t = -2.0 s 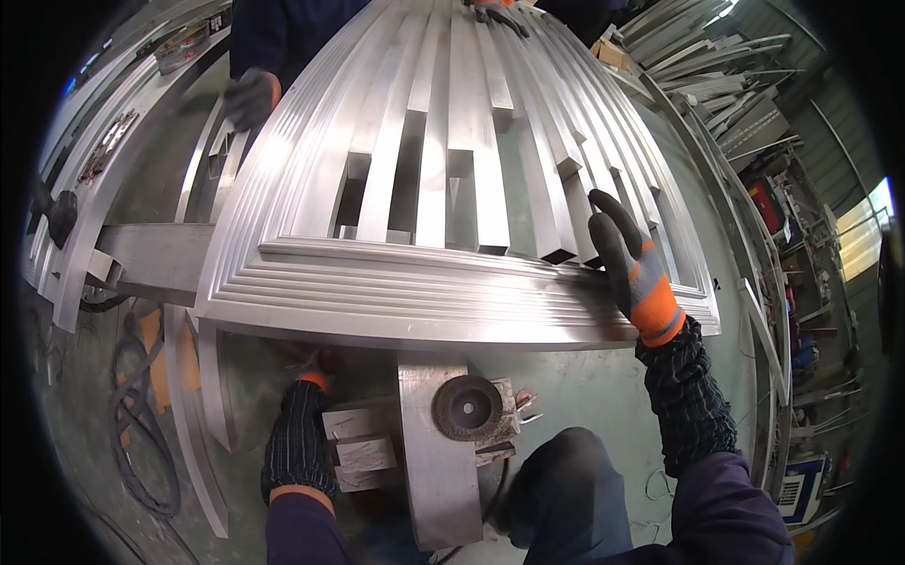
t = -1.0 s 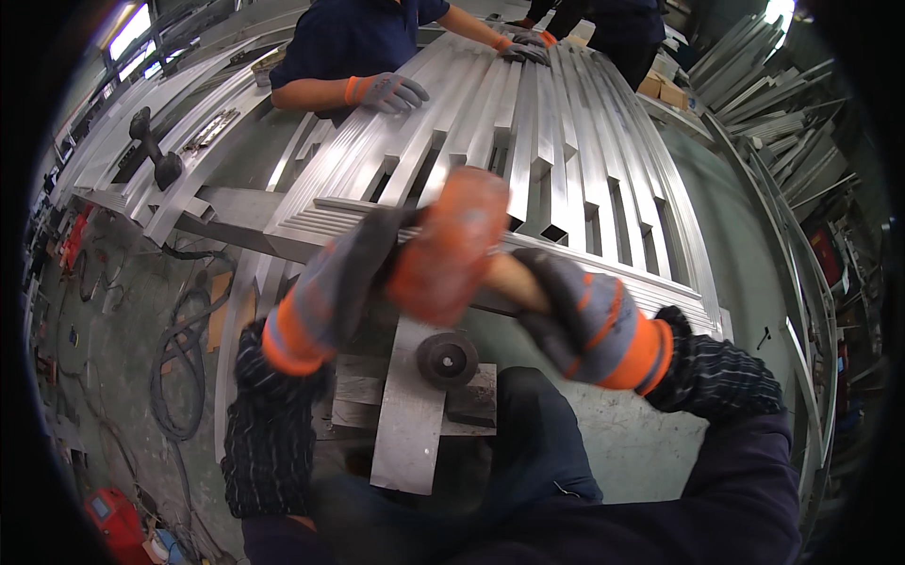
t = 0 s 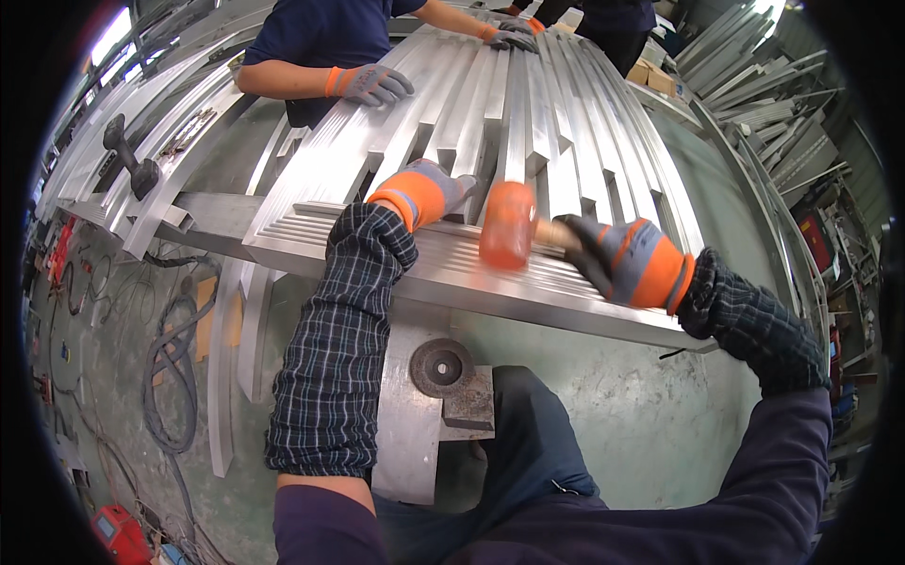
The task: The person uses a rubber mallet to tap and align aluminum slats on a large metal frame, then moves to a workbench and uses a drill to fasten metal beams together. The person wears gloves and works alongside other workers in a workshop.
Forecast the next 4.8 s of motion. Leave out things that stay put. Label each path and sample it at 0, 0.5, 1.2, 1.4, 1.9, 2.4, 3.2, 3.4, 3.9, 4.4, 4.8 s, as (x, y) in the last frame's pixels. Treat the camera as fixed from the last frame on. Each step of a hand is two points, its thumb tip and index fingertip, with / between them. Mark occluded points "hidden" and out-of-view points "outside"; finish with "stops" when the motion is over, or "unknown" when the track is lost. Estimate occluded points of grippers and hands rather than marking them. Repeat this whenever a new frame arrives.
orange rubber mallet with wooden handle: (529, 230) (512, 346) (522, 346) (509, 304) (526, 261) (509, 311) (633, 227) (650, 223) (628, 272) (575, 302) (616, 260)
left hand: (444, 196)/(444, 186) (479, 159)/(451, 168) (529, 148)/(512, 155) (517, 149)/(490, 162) (521, 155)/(502, 159) (500, 163)/(490, 165) (545, 181)/(494, 142) (552, 182)/(501, 139) (556, 123)/(499, 104) (515, 122)/(464, 126) (517, 122)/(473, 127)
right hand: (578, 267)/(575, 246) (578, 345)/(559, 313) (581, 345)/(575, 315) (569, 329)/(553, 290) (575, 290)/(566, 251) (566, 331)/(550, 280) (634, 260)/(630, 252) (644, 261)/(637, 250) (623, 298)/(624, 286) (587, 335)/(582, 315) (633, 280)/(621, 276)

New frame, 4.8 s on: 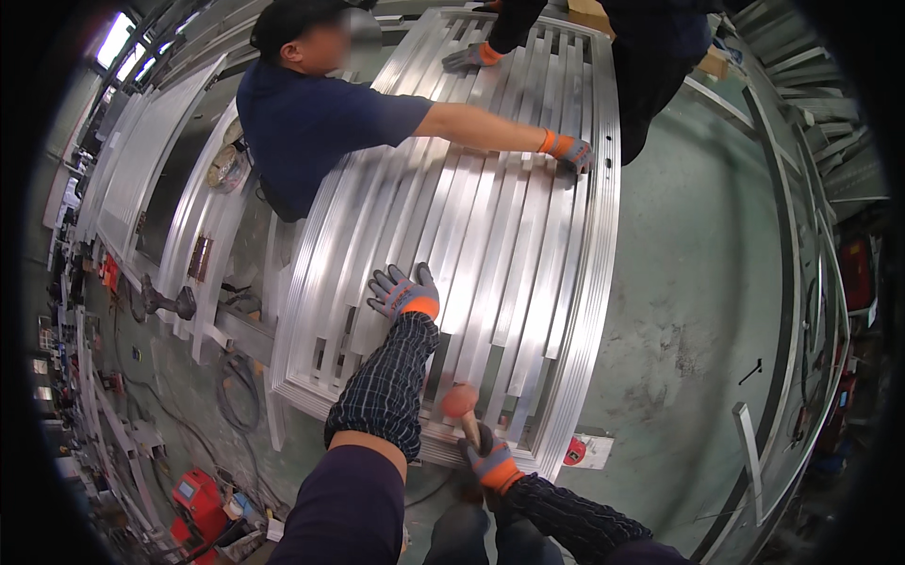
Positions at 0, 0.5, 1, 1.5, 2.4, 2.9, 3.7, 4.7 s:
orange rubber mallet with wooden handle: (465, 417) (502, 318) (456, 244) (449, 245) (444, 245) (476, 290) (462, 339) (467, 327)
left hand: (421, 266)/(387, 267) (411, 279)/(384, 278) (415, 281)/(390, 274) (416, 282)/(391, 278) (413, 278)/(389, 273) (412, 280)/(385, 273) (403, 286)/(377, 279) (410, 280)/(383, 273)
right hand: (460, 443)/(470, 425) (497, 346)/(499, 329) (467, 263)/(474, 260) (465, 266)/(473, 260) (459, 265)/(468, 259) (481, 310)/(488, 302) (471, 351)/(478, 336) (476, 354)/(482, 341)

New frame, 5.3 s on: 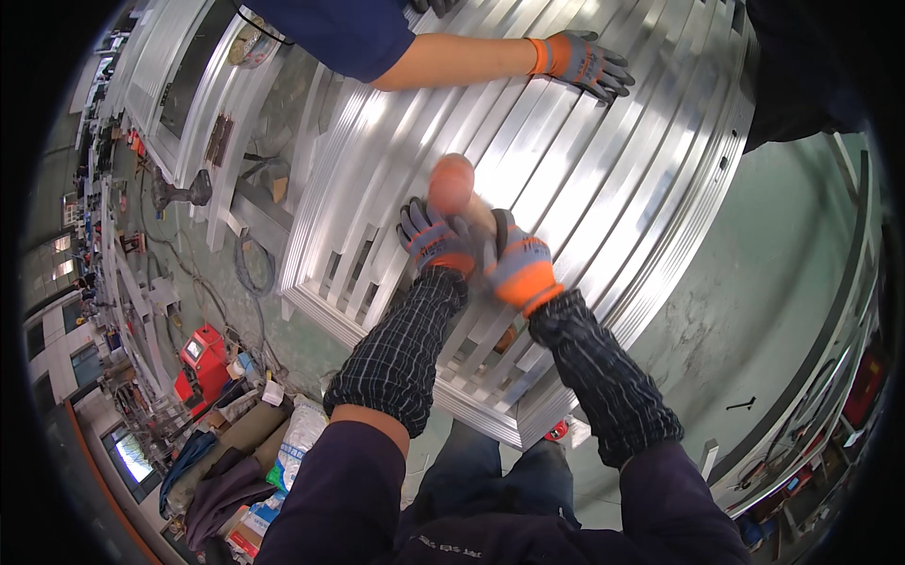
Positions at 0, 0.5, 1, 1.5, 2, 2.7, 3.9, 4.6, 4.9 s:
orange rubber mallet with wooden handle: (465, 202) (490, 188) (494, 169) (493, 184) (505, 177) (416, 221) (525, 265) (469, 198) (511, 202)
left hand: (456, 216)/(431, 200) (456, 216)/(432, 202) (463, 211)/(439, 196) (470, 205)/(444, 195) (459, 242)/(420, 233) (445, 252)/(405, 243) (436, 249)/(400, 239) stops
right hand: (483, 237)/(495, 220) (503, 236)/(519, 224) (509, 215)/(523, 198) (540, 199)/(551, 188) (552, 189)/(556, 185) (494, 225)/(510, 222) (538, 287)/(551, 274) (493, 228)/(506, 210) (529, 224)/(540, 204)

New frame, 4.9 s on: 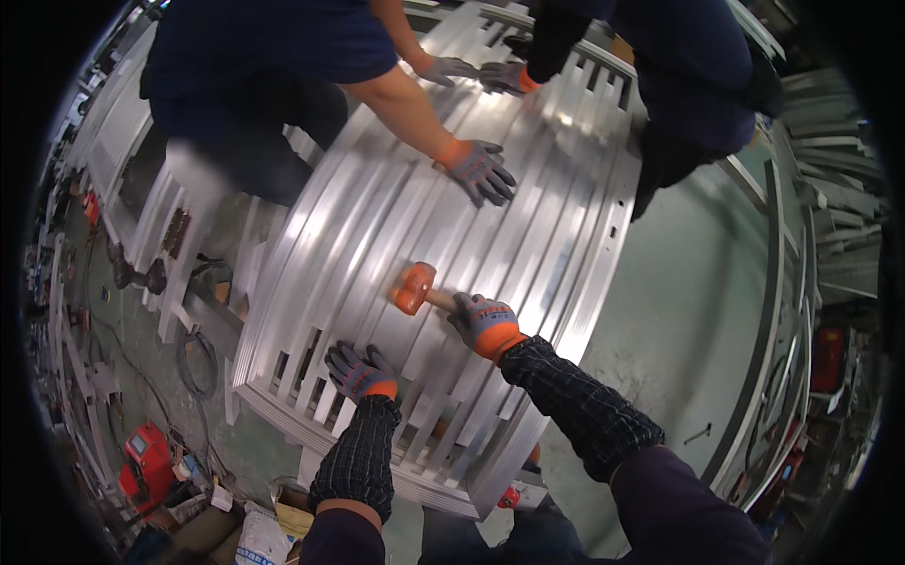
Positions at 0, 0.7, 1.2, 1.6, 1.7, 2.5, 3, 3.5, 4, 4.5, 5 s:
orange rubber mallet with wooden handle: (428, 294) (491, 27) stops
right hand: (448, 316)/(456, 299) (514, 314)/(527, 286) (513, 315)/(526, 286) (510, 316)/(523, 282) (517, 321)/(527, 286) stops

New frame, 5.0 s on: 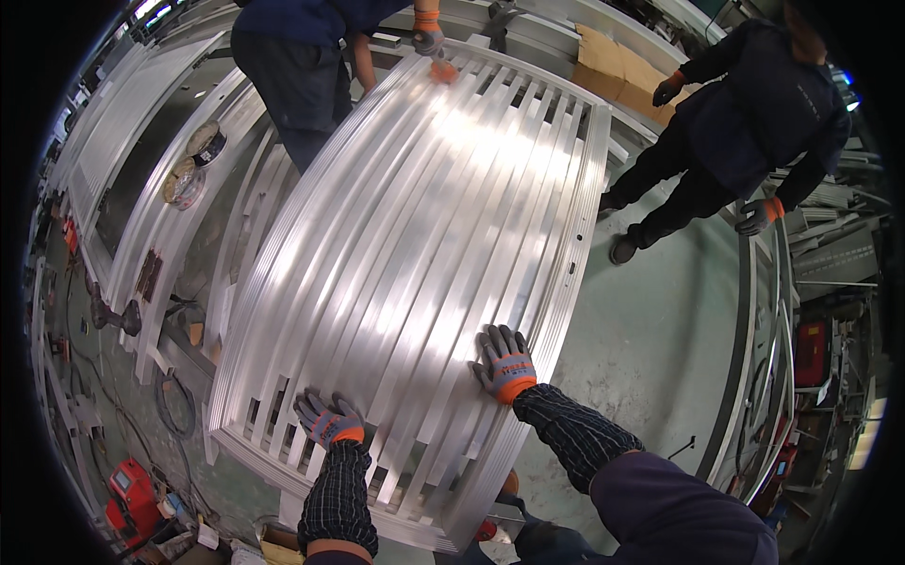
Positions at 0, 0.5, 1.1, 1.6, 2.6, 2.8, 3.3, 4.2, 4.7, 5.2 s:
right hand: (477, 365)/(485, 334) (479, 365)/(487, 335) (400, 395)/(394, 379) (499, 346)/(509, 314) (499, 350)/(508, 320) (500, 350)/(507, 319) (501, 351)/(508, 318) (501, 347)/(509, 313) (379, 419)/(372, 386) (378, 418)/(372, 383)

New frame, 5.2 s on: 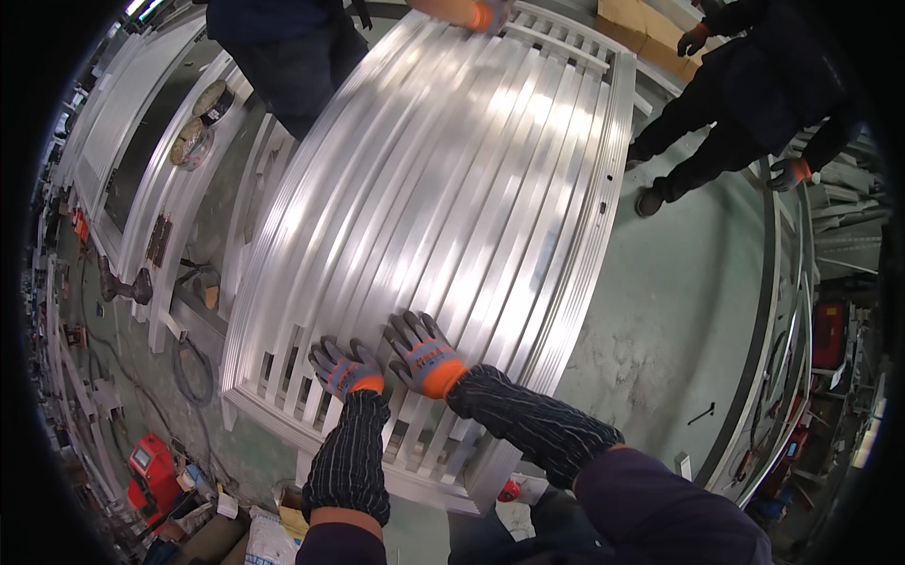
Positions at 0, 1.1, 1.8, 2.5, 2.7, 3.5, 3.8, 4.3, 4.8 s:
left hand: (355, 342)/(323, 338) (339, 405)/(308, 401) (342, 399)/(309, 394) (338, 399)/(305, 393) unknown
right hand: (398, 367)/(392, 329) (527, 302)/(537, 272) (547, 311)/(569, 291) (542, 310)/(566, 291) (541, 309)/(565, 290) (541, 310)/(565, 291) (542, 309)/(567, 290) (543, 307)/(569, 288) (538, 320)/(563, 297)

